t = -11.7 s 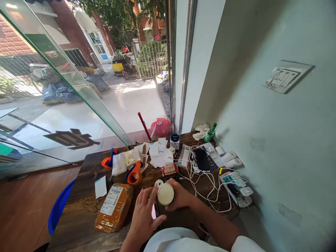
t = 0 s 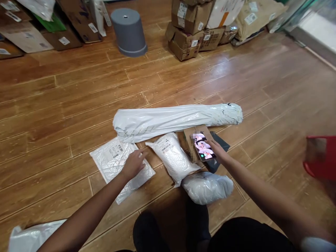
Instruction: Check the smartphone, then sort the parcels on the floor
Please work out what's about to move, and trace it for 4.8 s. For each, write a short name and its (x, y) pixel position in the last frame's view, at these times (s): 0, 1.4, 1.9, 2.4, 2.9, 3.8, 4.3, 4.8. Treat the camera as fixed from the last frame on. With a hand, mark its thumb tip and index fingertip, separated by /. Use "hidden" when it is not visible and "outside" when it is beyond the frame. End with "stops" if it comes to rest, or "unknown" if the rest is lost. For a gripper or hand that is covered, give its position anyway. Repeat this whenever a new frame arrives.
black plastic parcel: (218, 150) hidden (247, 150) (196, 190) (183, 191) (189, 204) (179, 185) (179, 186)
grey-white rounded plastic parcel: (208, 188) (213, 187) (215, 189) (181, 172) (181, 172) (181, 172) (181, 172) hidden
plump white padded parcel: (173, 157) (173, 157) (173, 157) (173, 157) (173, 157) (173, 157) (150, 163) (149, 165)
left hand: (143, 164)/(147, 154) (184, 200)/(185, 180) (195, 190)/(189, 184) (172, 172)/(173, 170) (171, 185)/(168, 174) (174, 210)/(171, 212) (145, 174)/(136, 164) (148, 166)/(142, 162)

